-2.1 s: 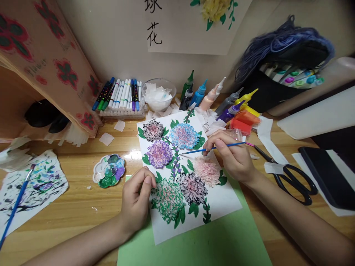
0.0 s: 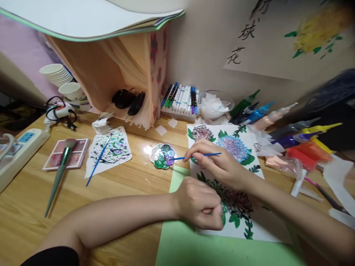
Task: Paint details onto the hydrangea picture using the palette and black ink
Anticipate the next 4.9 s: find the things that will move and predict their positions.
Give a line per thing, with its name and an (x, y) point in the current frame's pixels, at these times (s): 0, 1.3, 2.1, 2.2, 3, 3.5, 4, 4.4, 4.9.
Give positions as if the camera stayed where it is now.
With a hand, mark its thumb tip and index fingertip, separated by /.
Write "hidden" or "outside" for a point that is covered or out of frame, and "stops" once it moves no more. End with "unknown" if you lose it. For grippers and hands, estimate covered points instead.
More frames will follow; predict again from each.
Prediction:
thin blue paintbrush: (195, 157) (188, 160) (191, 170) (190, 167) (188, 161) (190, 161) (194, 161) (220, 164) (314, 140)
flower-shaped paint palette: (163, 156) (162, 158) (159, 144) (159, 144) (160, 143) (161, 143) (161, 144) (169, 140) (190, 143)
left hand: (214, 208)/(204, 210) (157, 147)/(157, 149) (153, 140)/(152, 140) (153, 140)/(151, 140) (153, 140)/(152, 141) (153, 139)/(152, 140) (154, 138)/(152, 140) (163, 134)/(158, 135) (184, 136)/(177, 137)
right hand: (196, 155)/(187, 162) (188, 158)/(182, 166) (192, 174)/(180, 170) (192, 172)/(179, 168) (191, 163)/(177, 162) (191, 163)/(178, 162) (197, 162)/(184, 160) (227, 171)/(210, 163) (323, 141)/(298, 137)

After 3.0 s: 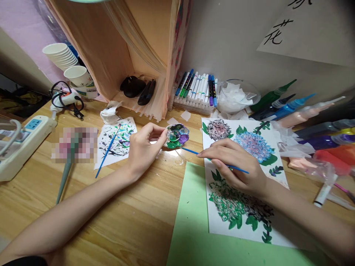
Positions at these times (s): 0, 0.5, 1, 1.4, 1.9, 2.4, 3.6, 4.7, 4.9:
thin blue paintbrush: (212, 159) (214, 160) (219, 159) (260, 167) outside (327, 140) (324, 140) (321, 132) (322, 132)
flower-shaped paint palette: (176, 137) (177, 136) (177, 138) (186, 134) (209, 138) (192, 140) stops
left hand: (168, 132)/(167, 133) (168, 132)/(166, 133) (169, 131)/(166, 133) (180, 127)/(173, 128) (204, 130)/(193, 130) (190, 133)/(177, 133) stops
right hand: (215, 162)/(198, 159) (214, 161)/(199, 160) (222, 160)/(207, 158) (269, 175)/(247, 164) outside/(352, 137) (327, 141)/(313, 138) (323, 141)/(307, 138) (323, 139)/(308, 132) (322, 138)/(308, 131)

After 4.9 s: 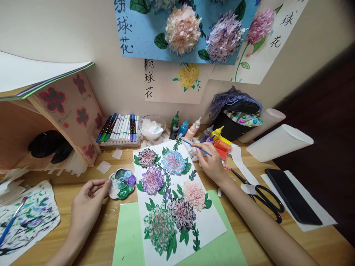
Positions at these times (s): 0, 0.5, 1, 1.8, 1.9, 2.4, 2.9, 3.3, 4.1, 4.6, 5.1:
thin blue paintbrush: (196, 146) (226, 161) (235, 193) (224, 161) (220, 164) (228, 173) (227, 171) (230, 171) (227, 180) (148, 198) (145, 190)
right hand: (197, 150)/(191, 147) (225, 161)/(220, 160) (234, 193)/(226, 190) (217, 161)/(211, 169) (217, 162)/(212, 171) (224, 169)/(215, 173) (226, 167)/(218, 171) (228, 167)/(219, 170) (222, 176)/(209, 176) (142, 201)/(134, 203) (137, 194)/(132, 200)

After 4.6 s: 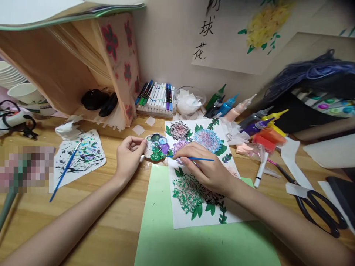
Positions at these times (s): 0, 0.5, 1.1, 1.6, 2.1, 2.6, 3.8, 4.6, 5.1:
thin blue paintbrush: (190, 158) (185, 151) (185, 152) (294, 167) (284, 169) (283, 170) (328, 228) (238, 152) (294, 140)
flower-shaped paint palette: (156, 148) (157, 148) (157, 149) (157, 147) (158, 148) (158, 147) (163, 159) (159, 161) (160, 162)
left hand: (149, 140)/(145, 142) (149, 142)/(146, 143) (150, 142)/(146, 143) (151, 140)/(146, 140) (152, 142)/(148, 139) (153, 142)/(148, 139) (157, 151)/(151, 149) stops
right hand: (183, 159)/(174, 160) (177, 152)/(170, 158) (178, 153)/(170, 158) (295, 164)/(280, 162) (290, 167)/(273, 166) (291, 167)/(273, 166) (327, 216)/(297, 210) (230, 147)/(223, 157) (276, 132)/(263, 142)

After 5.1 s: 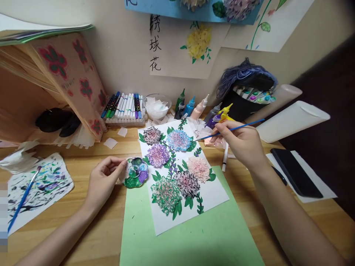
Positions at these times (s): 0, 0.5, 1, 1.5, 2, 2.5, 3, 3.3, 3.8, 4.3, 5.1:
thin blue paintbrush: (230, 130) (189, 140) (184, 134) (180, 136) (181, 136) (180, 137) (184, 134) (184, 135) (187, 135) (185, 137) (185, 138)
right hand: (217, 126)/(213, 135) (182, 138)/(179, 144) (178, 130)/(176, 140) (175, 132)/(173, 141) (175, 132)/(173, 140) (174, 133)/(173, 141) (178, 130)/(175, 140) (179, 129)/(177, 141) (181, 130)/(182, 145) (177, 134)/(178, 147) (176, 135)/(177, 147)

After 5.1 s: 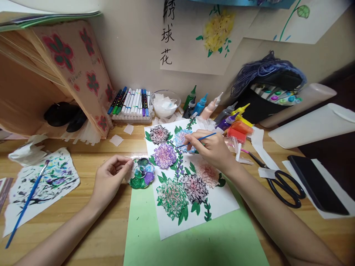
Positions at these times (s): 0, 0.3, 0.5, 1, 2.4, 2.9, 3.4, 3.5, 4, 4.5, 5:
thin blue paintbrush: (196, 140) (197, 140) (195, 141) (198, 140) (250, 167) (254, 166) (169, 214) (85, 229) (35, 226) (35, 227) (33, 202)
flower-shaped paint palette: (141, 172) (141, 173) (141, 173) (141, 172) (140, 172) (138, 171) (111, 182) stops
left hand: (135, 162)/(132, 164) (136, 162)/(132, 163) (135, 162)/(132, 163) (135, 162)/(131, 164) (135, 163)/(130, 161) (131, 162)/(126, 161) (51, 201)/(65, 187) (5, 221)/(26, 206) (21, 218)/(28, 214) (22, 217)/(29, 213) (19, 217)/(27, 214)
right hand: (186, 137)/(187, 149) (187, 136)/(187, 149) (185, 138)/(187, 151) (186, 138)/(189, 151) (242, 162)/(236, 165) (246, 164)/(239, 165) (164, 214)/(142, 217) (89, 234)/(63, 239) (37, 227)/(24, 240) (42, 228)/(35, 248) (33, 204)/(27, 216)

